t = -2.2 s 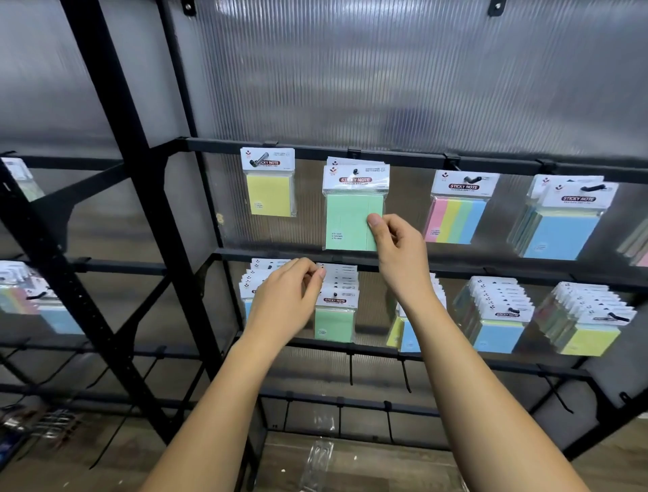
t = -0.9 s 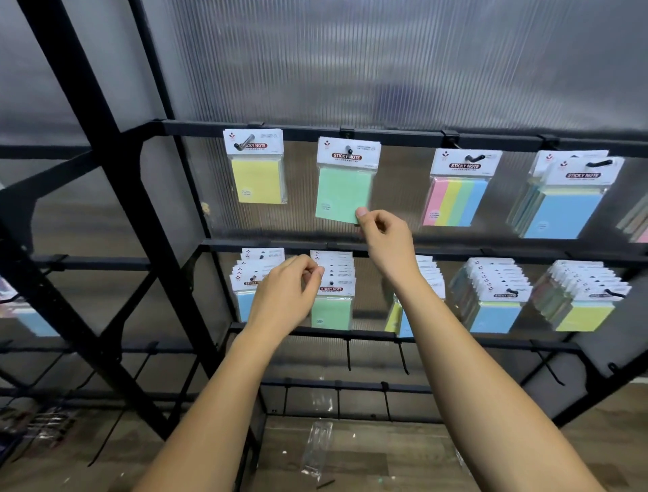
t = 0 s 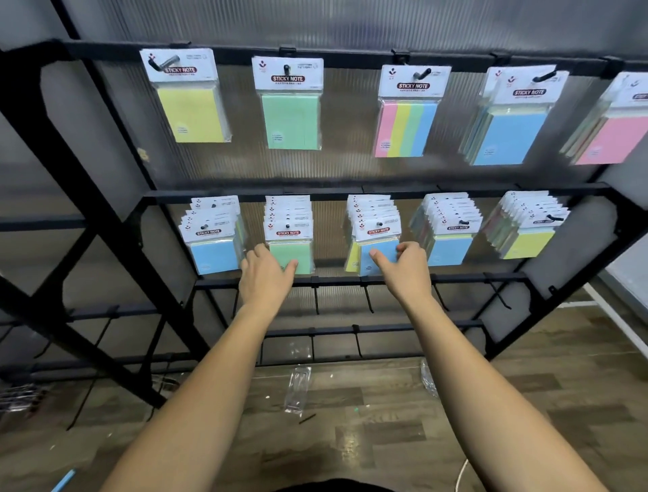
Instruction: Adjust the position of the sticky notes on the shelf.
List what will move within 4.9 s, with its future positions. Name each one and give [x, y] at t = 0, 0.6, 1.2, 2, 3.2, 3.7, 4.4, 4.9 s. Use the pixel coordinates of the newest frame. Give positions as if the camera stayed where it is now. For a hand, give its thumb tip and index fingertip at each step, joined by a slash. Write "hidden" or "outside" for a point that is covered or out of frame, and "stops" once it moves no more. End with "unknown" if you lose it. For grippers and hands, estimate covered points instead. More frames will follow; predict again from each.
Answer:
green sticky note pack: [291, 250] [297, 253] [294, 263] [285, 239] [463, 172] [455, 173] [445, 178] [435, 182]
blue sticky note pack: [378, 250] [377, 251] [380, 257] [334, 224] [589, 111] [560, 113] [547, 118] [519, 121]
left hand: [293, 259]/[264, 255] [293, 260]/[274, 267] [284, 263]/[274, 283] [273, 249]/[272, 252] [454, 178]/[450, 182] [450, 178]/[448, 181] [443, 183]/[439, 186] [435, 186]/[430, 191]
right hand: [371, 248]/[397, 248] [377, 262]/[389, 271] [391, 260]/[395, 281] [378, 239]/[376, 256] [576, 130]/[554, 148] [557, 129]/[539, 151] [562, 127]/[540, 153] [524, 146]/[512, 173]

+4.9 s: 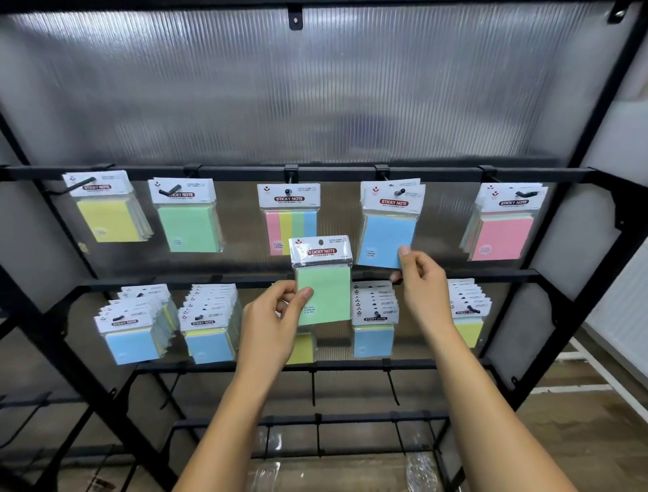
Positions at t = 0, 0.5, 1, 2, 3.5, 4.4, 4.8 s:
green sticky note pack: [322, 281] [221, 290] [164, 269] [161, 234] [179, 224] stops
blue sticky note pack: [129, 339] [129, 339] [129, 339] [129, 339] [129, 339] [132, 349] [120, 352]
blue sticky note pack: [207, 337] [207, 337] [207, 337] [207, 337] [205, 338] [195, 348] [181, 351]
left hand: [307, 289]/[305, 293] [204, 303]/[204, 306] [143, 278]/[148, 279] [112, 269]/[121, 284] [119, 351]/[116, 360] [117, 352]/[100, 371] [100, 357]/[70, 387]
right hand: [403, 248]/[397, 272] [269, 282]/[261, 305] [181, 267]/[183, 282] [183, 236]/[177, 247] [204, 341]/[213, 352] [199, 352]/[205, 368] [195, 349]/[188, 377]

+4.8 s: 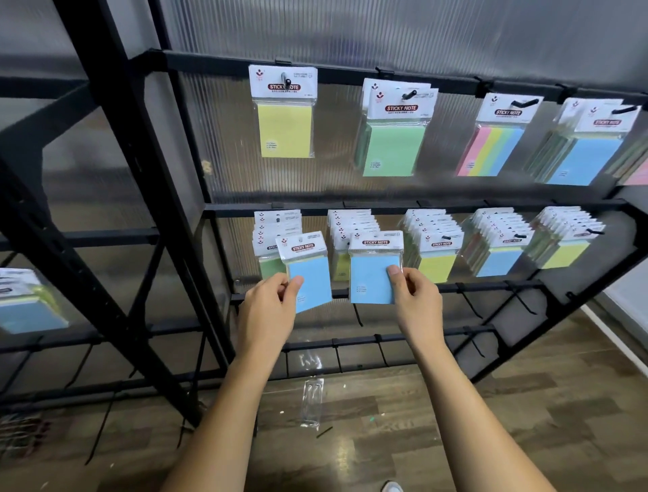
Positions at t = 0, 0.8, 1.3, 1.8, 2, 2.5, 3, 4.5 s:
blue sticky note pack: [307, 272] [495, 226] [572, 202] [597, 191] [584, 190] [579, 191] [588, 199] [615, 149]
blue sticky note pack: [375, 269] [543, 232] [600, 209] [634, 152] [609, 151] [591, 153] [574, 147] hidden
left hand: [296, 277]/[284, 304] [469, 232]/[458, 252] [541, 208]/[529, 227] [567, 199]/[553, 221] [554, 198]/[546, 218] [551, 197]/[547, 210] [562, 206]/[553, 216] [563, 186]/[551, 199]
right hand: [393, 266]/[394, 291] [568, 236]/[558, 241] [629, 213]/[613, 218] outside [647, 153]/[623, 159] [626, 152]/[605, 168] [583, 180]/[562, 199] [635, 150]/[614, 164]

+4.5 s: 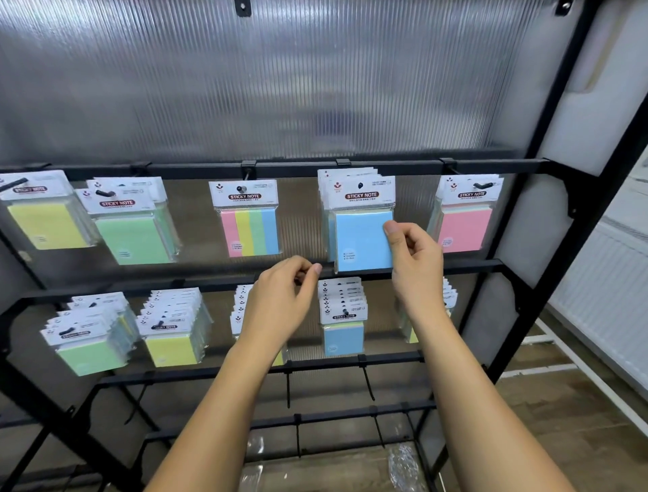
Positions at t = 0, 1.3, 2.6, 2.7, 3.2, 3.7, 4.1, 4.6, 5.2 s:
blue sticky note pack: [343, 332] [343, 332] [350, 339] [351, 341] [353, 349] [339, 358] [251, 353] [65, 344] outside
yellow sticky note pack: [437, 316] [437, 316] [424, 322] [423, 323] [432, 333] [407, 332] [316, 329] [149, 311] outside
left hand: [317, 265]/[313, 279] [322, 338]/[316, 346] [351, 347]/[326, 353] [350, 348]/[328, 358] [344, 350]/[331, 380] [325, 362]/[317, 388] [238, 361]/[226, 396] [61, 353]/[31, 391] outside
right hand: [390, 224]/[380, 238] [381, 327]/[386, 344] [426, 333]/[445, 338] [429, 335]/[444, 341] [449, 339]/[454, 364] [425, 341]/[430, 365] [333, 334]/[342, 361] [159, 317]/[168, 344] outside/[8, 273]

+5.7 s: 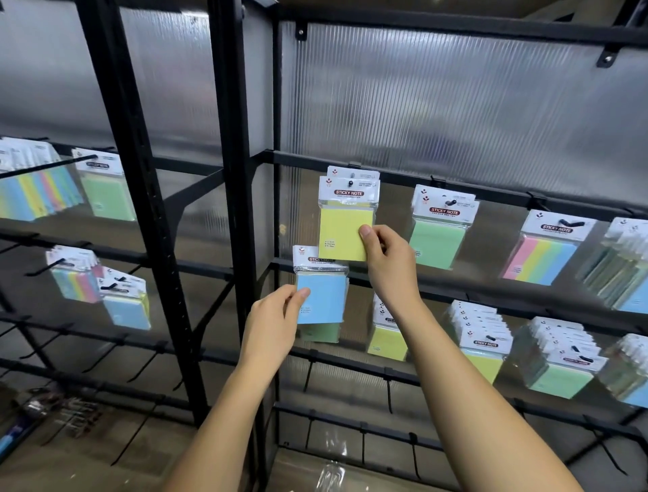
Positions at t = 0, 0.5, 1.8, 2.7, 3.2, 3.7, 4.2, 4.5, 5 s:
blue sticky note pack: [321, 287] [314, 287] [539, 333] outside outside outside stops
yellow sticky note pack: [346, 220] [349, 206] [339, 206] stops
left hand: [303, 289]/[291, 315] [295, 291]/[291, 313] [522, 333]/[517, 356] [626, 343]/[622, 362] [623, 337]/[620, 358] [606, 334]/[599, 352] [596, 372]/[587, 383] [585, 384]/[568, 383] [577, 383]/[537, 374]
right hand: [364, 227]/[362, 248] [364, 211]/[361, 233] [565, 352]/[557, 362] outside outside outside outside/[638, 367] outside outside

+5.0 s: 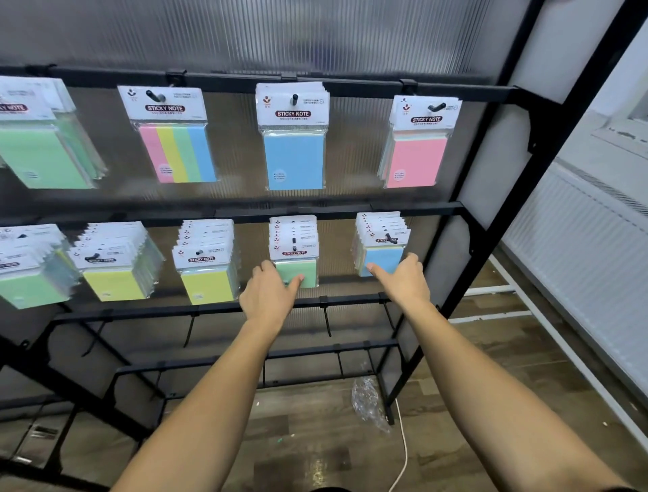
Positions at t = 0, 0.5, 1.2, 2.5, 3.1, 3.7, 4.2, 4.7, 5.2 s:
green sticky note pack: [296, 266] [300, 274] [290, 281] [248, 234] [242, 246] [151, 246] [54, 235] outside [7, 143]
blue sticky note pack: [384, 255] [377, 261] [363, 265] [297, 145] stops
left hand: [301, 273]/[271, 274] [294, 280]/[282, 294] [273, 284]/[266, 311] [227, 239]/[230, 263] [221, 252]/[223, 276] [130, 256]/[134, 279] [23, 243]/[44, 260] [17, 249]/[35, 261] [22, 245]/[37, 260]
right hand: [369, 264]/[403, 264] [381, 271]/[388, 279] [381, 275]/[379, 300] [321, 154]/[322, 186] [310, 220]/[301, 236] [190, 243]/[190, 253] [77, 235]/[74, 251] outside/[17, 191] [18, 149]/[29, 173]

